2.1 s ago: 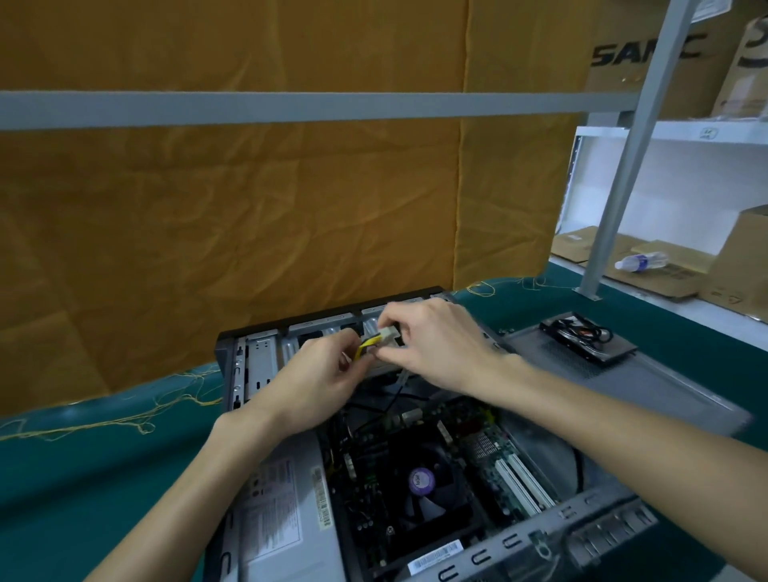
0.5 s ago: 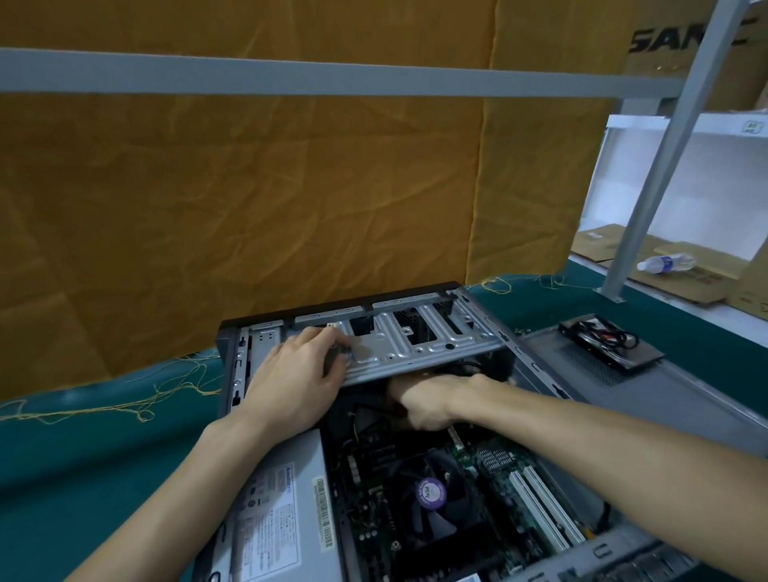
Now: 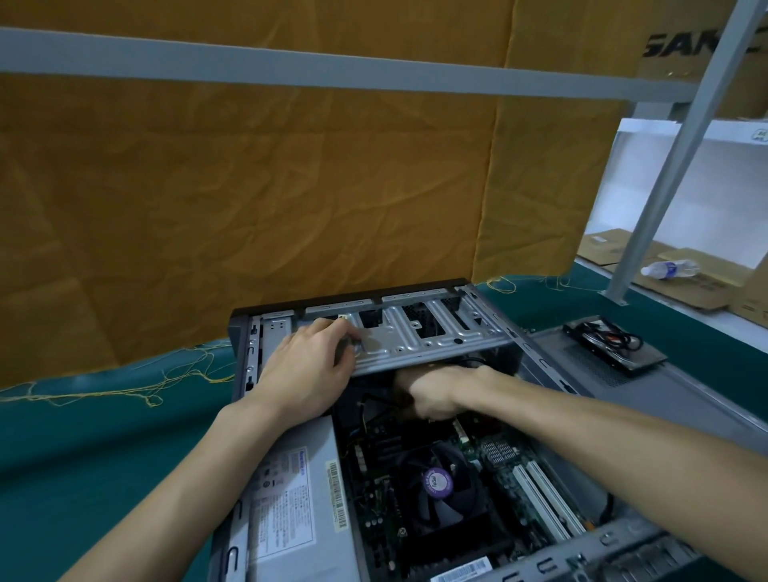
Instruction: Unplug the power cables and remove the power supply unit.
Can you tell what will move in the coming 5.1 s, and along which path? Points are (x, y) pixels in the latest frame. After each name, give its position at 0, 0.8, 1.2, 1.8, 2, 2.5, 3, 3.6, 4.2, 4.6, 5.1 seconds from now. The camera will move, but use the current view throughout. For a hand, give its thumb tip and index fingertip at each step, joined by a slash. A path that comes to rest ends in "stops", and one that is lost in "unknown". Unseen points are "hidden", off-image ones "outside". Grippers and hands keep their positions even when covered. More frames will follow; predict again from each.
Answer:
left hand: (352, 340)/(361, 336) (353, 340)/(362, 334) (352, 339)/(361, 334) (352, 341)/(362, 335) (351, 340)/(362, 334) (352, 340)/(362, 334) (352, 341)/(362, 337) (352, 341)/(361, 336) (352, 341)/(361, 337) (351, 341)/(360, 337) (353, 363)/(368, 357)

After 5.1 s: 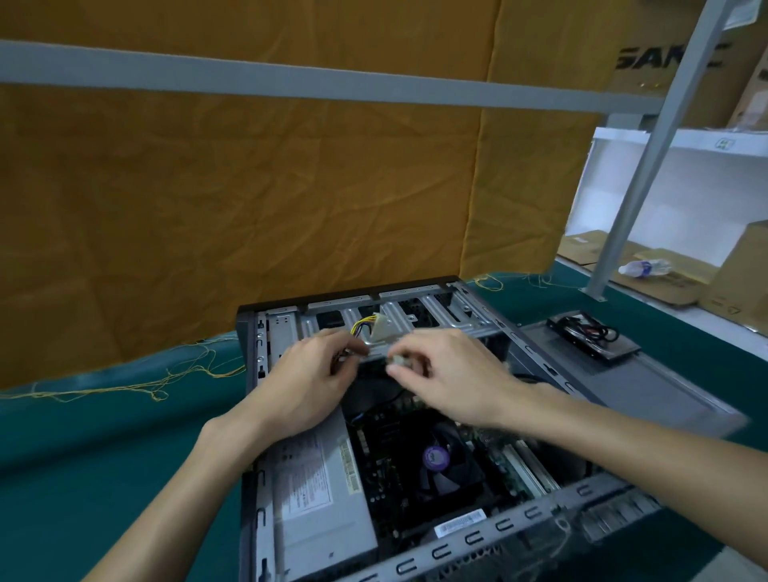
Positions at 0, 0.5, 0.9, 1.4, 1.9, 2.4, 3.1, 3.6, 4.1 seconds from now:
grey power supply unit: (317, 480) (317, 480) (326, 485) (326, 471) (332, 469) (326, 472) (332, 465) (347, 475) (359, 467)
yellow and black power cables: (364, 325) (300, 370) (296, 361) stops
left hand: (357, 351)/(370, 346) (282, 411)/(287, 366) (257, 410)/(248, 388) (256, 407)/(252, 386) (257, 405)/(255, 390) (258, 410)/(257, 391) (254, 411)/(258, 388) (235, 416)/(244, 388) (255, 416)/(272, 388)
right hand: (388, 361)/(390, 364) (290, 339)/(309, 309) (275, 414)/(317, 386) (281, 392)/(323, 374) (299, 381)/(330, 400) (307, 375)/(325, 383) (316, 375)/(343, 367) (264, 397)/(341, 363) (302, 424)/(361, 360)

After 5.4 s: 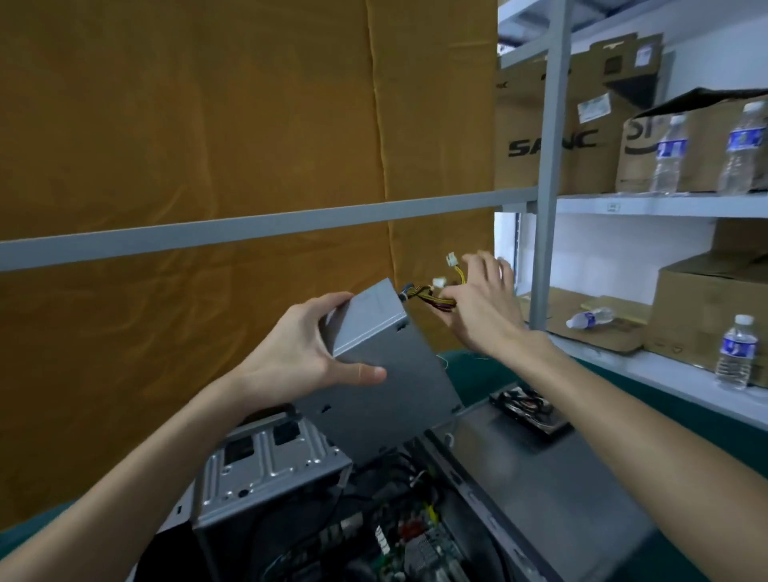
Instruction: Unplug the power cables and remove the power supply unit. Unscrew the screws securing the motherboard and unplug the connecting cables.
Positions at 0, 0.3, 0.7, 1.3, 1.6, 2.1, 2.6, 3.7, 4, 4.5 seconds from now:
grey power supply unit: (378, 374) (451, 337) (516, 391) (506, 413) (499, 409) (498, 408) (495, 408) (505, 408) (499, 409) (494, 410)
yellow and black power cables: (434, 295) (501, 306) (594, 386) (591, 403) (586, 413) (564, 416) (551, 413) (575, 414) stops
grey-handled screwdriver: hidden (453, 445) (453, 445) (453, 445) (453, 445) (453, 445) (451, 439) (546, 342) (548, 352) (505, 335)
left hand: (388, 376)/(358, 296) (473, 331)/(423, 272) (541, 381)/(491, 343) (529, 396)/(484, 371) (439, 373)/(448, 384) (432, 419)/(422, 427) (435, 423)/(426, 425) (514, 409)/(474, 370) (496, 371)/(477, 372) (429, 410)/(434, 409)
right hand: (431, 306)/(441, 301) (504, 313)/(519, 331) (555, 357)/(559, 385) (526, 363)/(528, 397) (526, 363)/(535, 399) (528, 368)/(524, 396) (528, 371)/(541, 379) (515, 356)/(541, 367) (507, 368)/(537, 380) (474, 354)/(506, 359)

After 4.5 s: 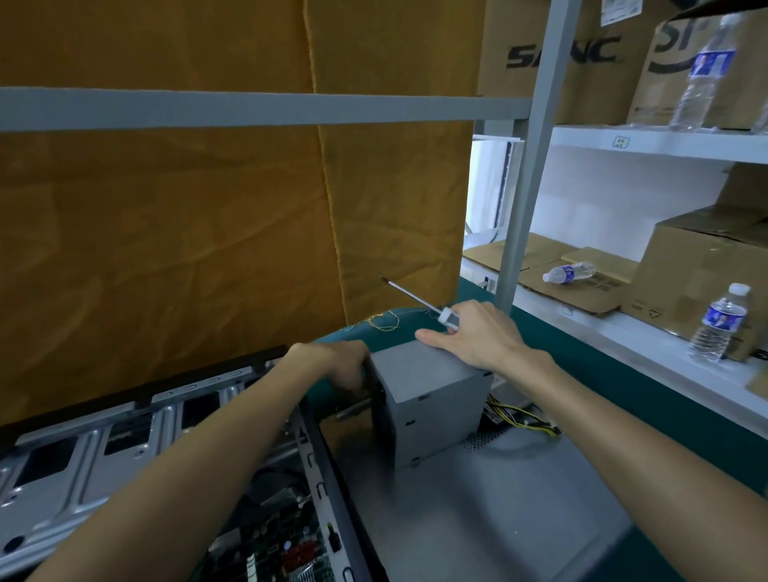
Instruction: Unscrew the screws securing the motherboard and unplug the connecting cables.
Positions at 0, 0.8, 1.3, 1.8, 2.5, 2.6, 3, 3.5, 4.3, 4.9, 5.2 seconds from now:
grey power supply unit: (430, 402) (443, 409) (444, 408) (442, 406) (444, 413) (439, 413) (429, 394) (430, 394) (429, 393) (404, 401) (404, 401)
yellow and black power cables: (518, 416) (518, 416) (518, 416) (518, 416) (518, 416) (518, 416) (493, 394) (508, 366) (490, 383) stops
grey-handled screwdriver: (446, 317) (474, 323) (478, 323) (476, 323) (500, 351) (492, 349) (522, 376) (540, 346) (516, 350) (259, 513) (256, 493)
open computer case: (204, 498) (204, 498) (204, 498) (204, 498) (204, 498) (204, 498) (204, 498) (204, 498) (204, 498) (211, 581) (220, 581)
left hand: (355, 389)/(361, 389) (366, 399)/(374, 382) (369, 395)/(374, 381) (351, 397)/(362, 387) (444, 412)/(420, 351) (431, 423)/(410, 347) (427, 395)/(394, 335) (426, 390)/(397, 336) (429, 395)/(393, 328) (187, 496)/(203, 434) (170, 501)/(185, 434)
right hand: (414, 329)/(455, 336) (434, 337)/(481, 346) (435, 336)/(479, 347) (436, 337)/(484, 348) (452, 354)/(496, 373) (444, 352)/(491, 366) (499, 421)/(511, 400) (520, 377)/(535, 362) (487, 348)/(503, 368) (290, 467)/(329, 473) (306, 449)/(334, 451)

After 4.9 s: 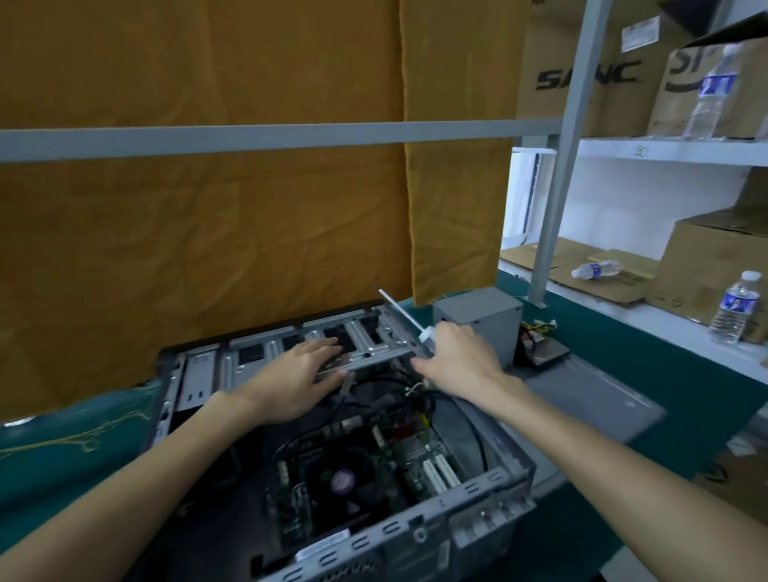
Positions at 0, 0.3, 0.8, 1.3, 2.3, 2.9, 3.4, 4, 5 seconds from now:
grey-handled screwdriver: (427, 336) (426, 330) (426, 345) (390, 366) (386, 366) (375, 348) (340, 367) (340, 372) (333, 389)
open computer case: (336, 456) (344, 455) (341, 461) (286, 499) (280, 499) (285, 485) stops
left hand: (348, 369)/(342, 344) (339, 369)/(334, 341) (280, 386)/(329, 338) (232, 436)/(282, 372) (325, 391)/(328, 366) (357, 411)/(345, 419) (336, 426)/(322, 439) (339, 430)/(321, 441) (354, 447)/(338, 464)
right hand: (407, 358)/(436, 356) (414, 350)/(435, 348) (438, 365)/(444, 355) (409, 375)/(410, 367) (366, 395)/(399, 385) (368, 343)/(371, 323) (328, 365)/(331, 342) (329, 374)/(330, 350) (328, 399)/(324, 384)

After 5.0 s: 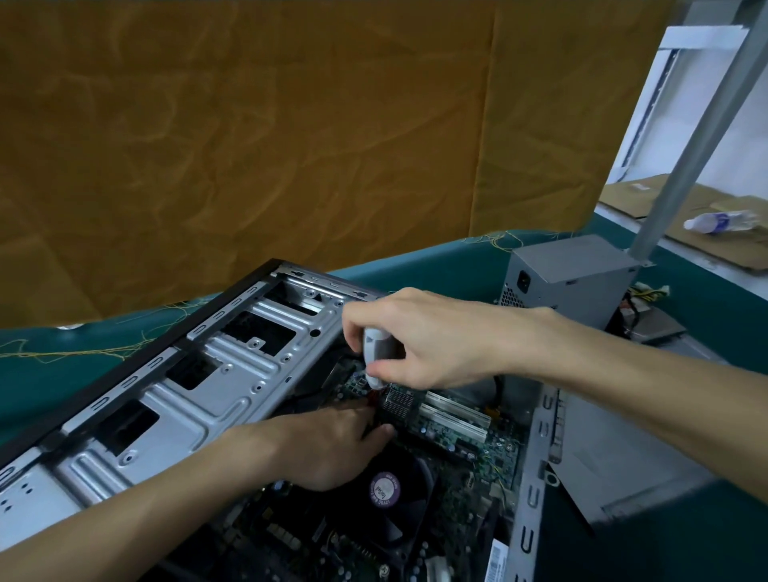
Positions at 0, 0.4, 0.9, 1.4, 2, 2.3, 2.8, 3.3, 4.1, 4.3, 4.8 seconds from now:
grey-handled screwdriver: (377, 356) (387, 356) (387, 347) (393, 369) (386, 346) (384, 349) (384, 359) (383, 351) (382, 356) (386, 368) (387, 353)
left hand: (396, 422)/(376, 433) (396, 424)/(372, 432) (393, 427)/(373, 434) (394, 427)/(376, 433) (393, 427)/(371, 435) (394, 427)/(368, 436) (395, 426)/(369, 435) (395, 426)/(367, 435) (383, 415)/(365, 432) (376, 415)/(366, 427) (369, 407)/(376, 393)
right hand: (370, 368)/(366, 349) (391, 363)/(373, 351) (368, 366)/(376, 321) (362, 345)/(397, 323) (371, 371)/(369, 332) (386, 365)/(358, 336) (349, 339)/(378, 303) (372, 374)/(378, 351) (388, 369)/(353, 345) (361, 343)/(385, 313) (398, 364)/(365, 340)

